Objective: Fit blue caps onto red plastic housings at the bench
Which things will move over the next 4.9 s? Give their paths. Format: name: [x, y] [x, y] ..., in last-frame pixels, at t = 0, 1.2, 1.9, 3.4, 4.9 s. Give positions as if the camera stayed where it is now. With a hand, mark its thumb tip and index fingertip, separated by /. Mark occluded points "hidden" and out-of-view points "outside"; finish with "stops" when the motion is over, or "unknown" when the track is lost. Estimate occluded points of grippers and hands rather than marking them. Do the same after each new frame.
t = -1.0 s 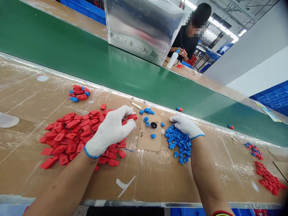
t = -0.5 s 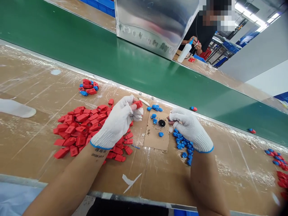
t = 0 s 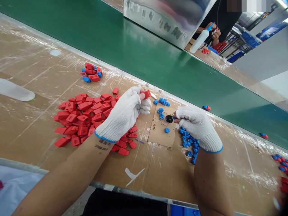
red plastic housing: [146, 94] [145, 94] [143, 96] [169, 118] hidden
blue plastic cap: [174, 118] [171, 118] [173, 118] [197, 122] [180, 147]
left hand: [148, 93]/[142, 98] [146, 89]/[142, 93] [143, 87]/[141, 94] [175, 124]/[168, 122] unknown
right hand: [181, 121]/[182, 125] [176, 120]/[176, 119] [178, 120]/[177, 117] [192, 125]/[203, 130] [183, 159]/[167, 143]

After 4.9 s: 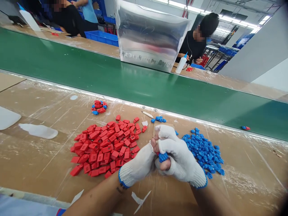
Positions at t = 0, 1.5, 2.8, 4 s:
blue plastic cap: [163, 157] [230, 126] stops
red plastic housing: hidden hidden [155, 139] [140, 121]
blue plastic cap: hidden hidden [159, 138] [165, 134]
right hand: [163, 165]/[158, 156] [201, 133]/[198, 133] [163, 135]/[165, 145] [171, 135]/[172, 139]

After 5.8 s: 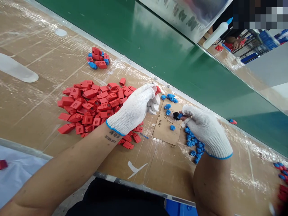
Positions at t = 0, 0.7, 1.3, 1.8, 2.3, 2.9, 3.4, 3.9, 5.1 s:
red plastic housing: [157, 91] [163, 92] [190, 114] [186, 113] [179, 119] [200, 124] [196, 111] [230, 105] [230, 105]
blue plastic cap: [180, 116] [190, 113] [210, 117] [212, 117] [200, 121] [205, 126] [202, 114] [232, 109] [232, 109]
left hand: [156, 88]/[157, 97] [163, 93]/[162, 99] [189, 112]/[180, 120] [178, 117]/[173, 117] [171, 119]/[163, 128] [181, 127]/[175, 123] [172, 111]/[173, 106] [148, 102]/[147, 98] [160, 82]/[150, 87]
right hand: [190, 120]/[183, 119] [194, 116]/[193, 116] [198, 120]/[215, 125] [193, 120]/[208, 122] [182, 122]/[193, 129] [192, 125]/[199, 146] [194, 111]/[194, 115] [213, 92]/[212, 96] [197, 117]/[194, 121]

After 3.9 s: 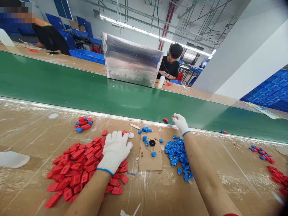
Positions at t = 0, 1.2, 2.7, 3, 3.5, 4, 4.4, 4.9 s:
red plastic housing: hidden [125, 134] [124, 132] [124, 132] [125, 132] [141, 143] [146, 149] [146, 150]
blue plastic cap: hidden [157, 139] [154, 142] [153, 142] [153, 142] [161, 138] [157, 143] [152, 147]
left hand: [127, 142]/[127, 138] [126, 129]/[121, 134] [122, 130]/[123, 137] [122, 129]/[123, 137] [125, 129]/[125, 136] [144, 148]/[142, 145] [147, 153]/[147, 151] [149, 152]/[146, 149]
right hand: [171, 116]/[172, 118] [161, 139]/[159, 143] [159, 143]/[156, 143] [158, 142]/[157, 144] [159, 142]/[157, 145] [163, 139]/[165, 135] [159, 145]/[161, 140] [153, 150]/[154, 144]

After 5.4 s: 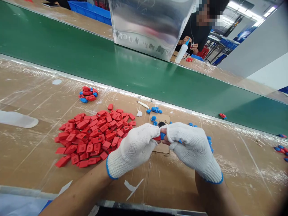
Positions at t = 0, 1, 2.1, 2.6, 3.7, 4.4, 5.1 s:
red plastic housing: [158, 137] [183, 165] [184, 104] [201, 113] stops
blue plastic cap: [162, 136] [191, 168] [187, 106] [202, 113] stops
blue plastic cap: hidden hidden hidden hidden [173, 122] [163, 124] [165, 124]
left hand: [154, 135]/[161, 141] [169, 160]/[169, 162] [131, 121]/[134, 120] [135, 124]/[137, 124] [134, 108]/[134, 111] [135, 107]/[133, 112] [136, 109]/[136, 113]
right hand: [167, 137]/[171, 147] [186, 126]/[161, 146] [185, 101]/[187, 105] [193, 126]/[193, 128] [180, 127]/[182, 131] [167, 126]/[165, 126] [168, 125]/[169, 124]

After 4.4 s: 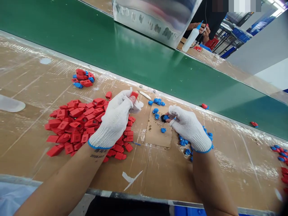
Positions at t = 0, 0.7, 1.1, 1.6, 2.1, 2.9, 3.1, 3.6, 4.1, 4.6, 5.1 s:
red plastic housing: [134, 96] [137, 97] [149, 106] [159, 123] [155, 124] [195, 116] [205, 114] [207, 108] [208, 103] stops
blue plastic cap: [166, 117] [167, 118] [180, 114] [173, 123] [167, 124] [176, 134] [214, 114] [209, 108] [205, 102] stops
left hand: [137, 96]/[134, 101] [138, 97]/[138, 102] [149, 106]/[149, 107] [161, 125]/[158, 123] [157, 124]/[152, 125] [169, 134]/[159, 135] [153, 119]/[152, 121] [128, 112]/[130, 111] [129, 110]/[130, 108] [138, 110]/[139, 104] [144, 105]/[139, 106]
right hand: [170, 120]/[168, 119] [171, 119]/[172, 118] [180, 117]/[189, 115] [171, 126]/[178, 127] [165, 128]/[174, 127] [185, 146]/[165, 141] [220, 100]/[200, 110] [185, 97]/[187, 94] [191, 126]/[190, 125] [191, 119]/[191, 118] [184, 121]/[183, 124]

